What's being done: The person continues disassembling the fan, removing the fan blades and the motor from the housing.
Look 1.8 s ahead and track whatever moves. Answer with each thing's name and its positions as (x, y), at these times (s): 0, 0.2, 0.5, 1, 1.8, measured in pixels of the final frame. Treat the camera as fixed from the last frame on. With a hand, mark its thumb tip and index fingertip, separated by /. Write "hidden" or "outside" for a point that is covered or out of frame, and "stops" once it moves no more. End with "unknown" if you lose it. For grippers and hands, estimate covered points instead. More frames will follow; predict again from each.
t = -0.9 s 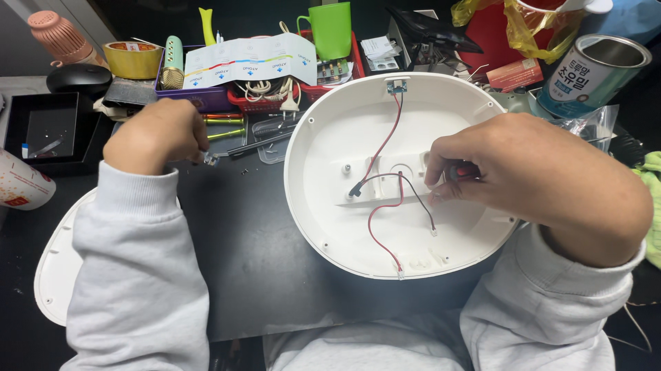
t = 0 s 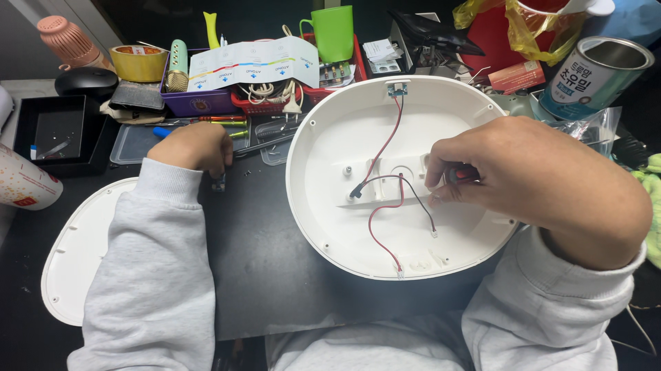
left hand: (209, 174)/(226, 168) (209, 176)/(225, 165) (237, 181)/(246, 169) (239, 174)/(249, 173) (241, 167)/(248, 170)

